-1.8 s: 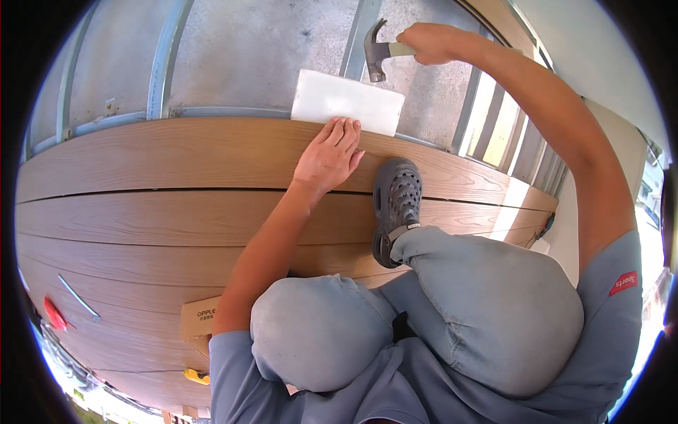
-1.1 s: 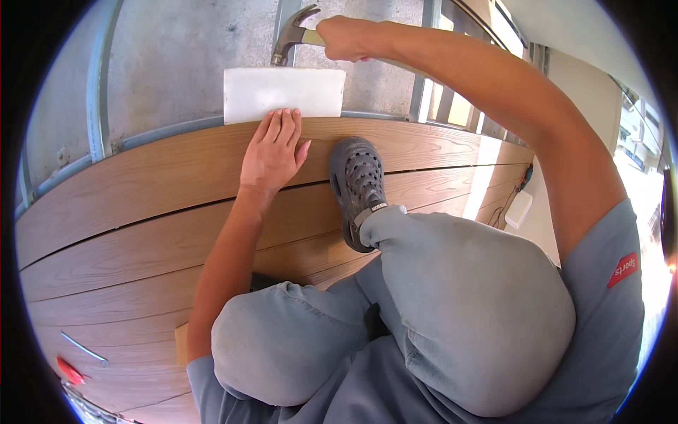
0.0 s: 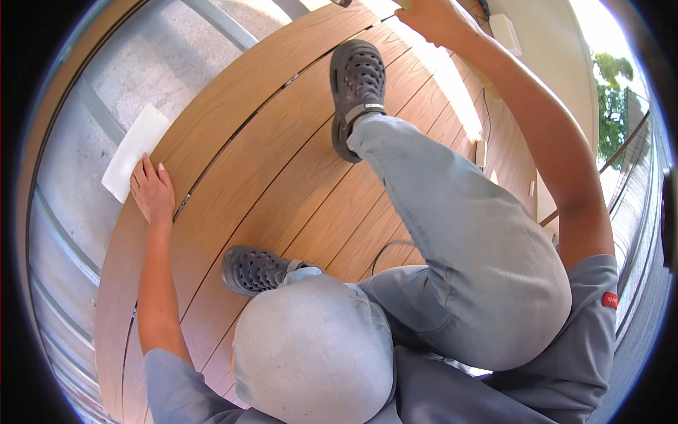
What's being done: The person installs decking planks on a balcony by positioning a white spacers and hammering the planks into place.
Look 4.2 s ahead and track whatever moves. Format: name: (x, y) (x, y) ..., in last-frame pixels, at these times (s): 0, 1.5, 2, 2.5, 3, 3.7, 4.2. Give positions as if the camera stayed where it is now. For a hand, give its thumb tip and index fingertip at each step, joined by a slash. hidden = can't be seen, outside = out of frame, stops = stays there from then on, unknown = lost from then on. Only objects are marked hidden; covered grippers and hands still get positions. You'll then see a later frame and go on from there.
claw hammer with yellow-green handle: (398, 3) (284, 53) (279, 49) (280, 53) (298, 71) (342, 84) (335, 91)
white rectangular spacer block: (136, 152) (202, 73) (202, 73) (154, 125) (123, 173) (114, 153) (206, 52)
left hand: (158, 165)/(145, 153) (250, 121)/(231, 125) (228, 95)/(217, 116) (147, 157)/(140, 162) (120, 197)/(96, 172) (98, 158)/(98, 158) (185, 49)/(180, 51)
right hand: (405, 8)/outside (294, 62)/(293, 57) (293, 59)/(286, 57) (292, 63)/(289, 59) (309, 78)/(310, 75) (343, 91)/(350, 89) (338, 100)/(344, 98)

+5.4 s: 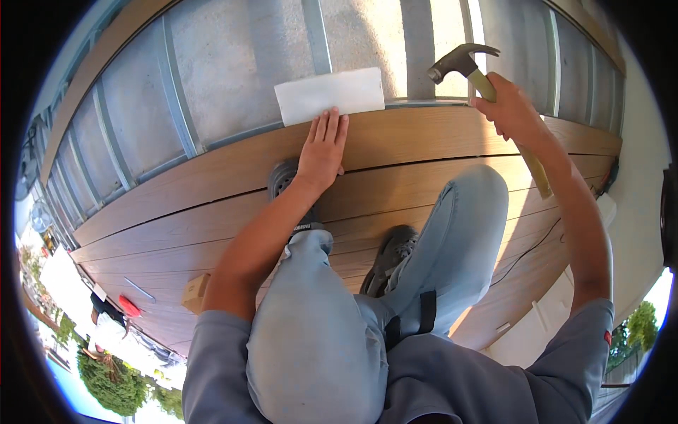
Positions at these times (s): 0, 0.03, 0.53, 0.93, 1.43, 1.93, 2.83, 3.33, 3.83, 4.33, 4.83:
claw hammer with yellow-green handle: (483, 86) (473, 78) (338, 30) (332, 46) (347, 33) outside outside outside (340, 52) (343, 32) outside
left hand: (341, 166)/(344, 115) (342, 165)/(345, 116) (349, 150)/(358, 120) (352, 149)/(359, 121) (352, 150)/(360, 121) (355, 149)/(364, 120) (357, 146)/(366, 117) unknown
right hand: (479, 98)/(490, 97) (465, 92)/(478, 90) (353, 36)/(353, 31) (355, 36)/(352, 38) (366, 25)/(359, 25) outside outside outside (351, 21)/(349, 19) (358, 30)/(353, 30) outside

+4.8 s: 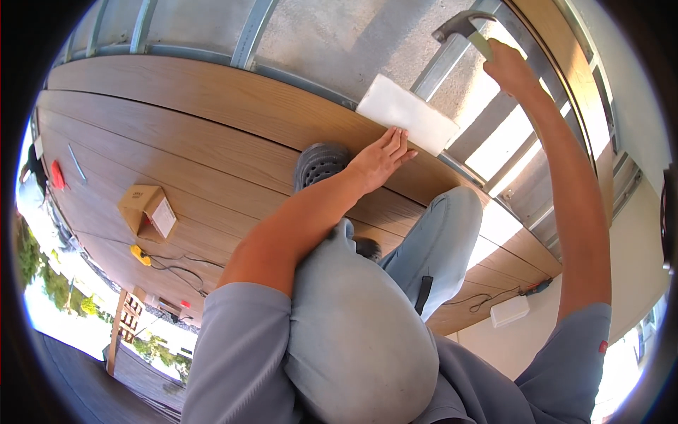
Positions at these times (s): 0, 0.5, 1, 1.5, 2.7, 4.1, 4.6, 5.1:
claw hammer with yellow-green handle: (481, 46) (514, 25) (520, 41) (443, 87) (496, 224) (423, 244) stops
white rectangular spacer block: (407, 114) (410, 114) (414, 113) (410, 114) (407, 111) (406, 98) (405, 80) (390, 72)
left hand: (394, 165)/(416, 149) (394, 164)/(416, 148) (393, 164)/(415, 149) (398, 166)/(418, 150) (379, 155)/(410, 142) (371, 121)/(396, 109) (382, 88)/(400, 49) (396, 65)/(394, 52)
right hand: (493, 61)/(491, 55) (507, 50)/(508, 50) (495, 60)/(497, 57) (477, 72)/(474, 68) (485, 227)/(487, 230) (420, 243)/(419, 249) stops

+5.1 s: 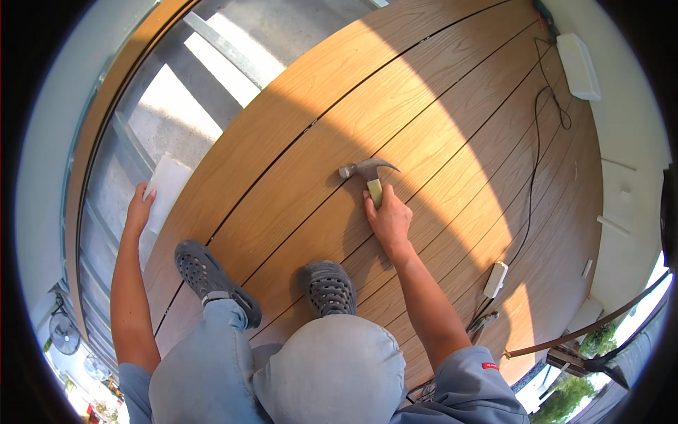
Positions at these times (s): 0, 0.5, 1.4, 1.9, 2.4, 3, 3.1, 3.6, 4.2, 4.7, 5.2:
claw hammer with yellow-green handle: (375, 192) (376, 195) (381, 122) (231, 160) (127, 206) (76, 198) (123, 231) (130, 236) (116, 231) (99, 204) (124, 222)
white rectangular spacer block: (165, 191) (162, 189) (139, 332) (131, 273) (137, 263) stops
left hand: (153, 190)/(150, 188) (139, 192)/(140, 188) (127, 338)/(125, 338) (121, 272)/(120, 272) (153, 269)/(140, 260) (156, 276)/(144, 266) stops
right hand: (367, 194)/(384, 198) (367, 197)/(383, 202) (380, 149)/(393, 143) (245, 184)/(255, 180) (136, 217)/(137, 211) (84, 205)/(89, 201) (100, 214)/(104, 209) (120, 230)/(123, 225) (113, 231)/(117, 225) (94, 203)/(97, 197) (107, 211)/(109, 206)

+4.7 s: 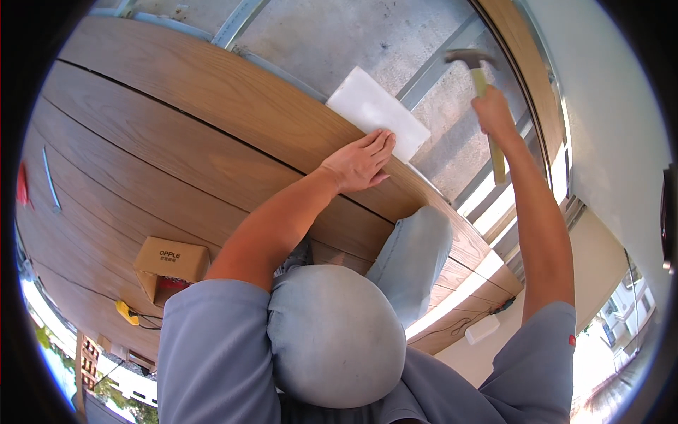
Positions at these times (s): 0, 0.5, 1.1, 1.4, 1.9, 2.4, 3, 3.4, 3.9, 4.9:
claw hammer with yellow-green handle: (480, 82) (440, 108) (501, 59) (454, 103) (412, 85) (407, 56) outside outside outside outside
white rectangular spacer block: (378, 113) (374, 113) (370, 113) (374, 112) (378, 111) (367, 80) (231, 22) (233, 22) (228, 26) (221, 33)
left hand: (385, 174)/(390, 143) (383, 175)/(386, 144) (382, 175)/(385, 144) (383, 175)/(384, 145) (390, 169)/(392, 146) (235, 61)/(221, 44) (245, 61)/(236, 45) (258, 71)/(257, 47) (249, 73)/(249, 46) (249, 73)/(247, 50)
right hand: (492, 90)/(490, 89) (472, 104)/(471, 100) (498, 85)/(497, 84) (468, 110)/(467, 104) (401, 98)/(403, 90) (386, 70)/(393, 60) (257, 3)/outside outside outside outside

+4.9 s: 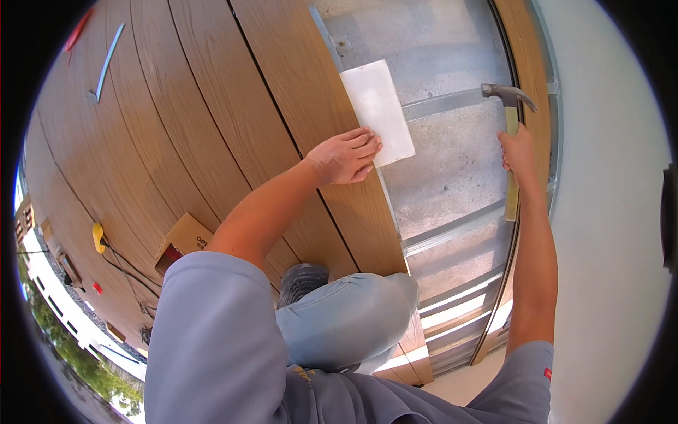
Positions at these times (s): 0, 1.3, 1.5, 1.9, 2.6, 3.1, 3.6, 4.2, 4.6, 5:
claw hammer with yellow-green handle: (512, 121) (453, 137) (430, 122) (427, 129) (442, 102) outside outside outside outside outside
white rectangular spacer block: (378, 112) (392, 113) (384, 115) (386, 119) (395, 85) outside outside outside stops
left hand: (374, 165)/(385, 146) (374, 166)/(383, 148) (376, 168)/(385, 149) (377, 164)/(385, 146) (316, 16)/(315, 0) (317, 19)/outside (323, 16)/outside (324, 15)/outside (326, 21)/(333, 4) (324, 21)/(330, 3)
right hand: (501, 140)/(500, 141) (442, 151)/(445, 148) (413, 128)/(422, 129) (408, 132)/(416, 131) (418, 98)/(429, 100) outside outside outside outside outside

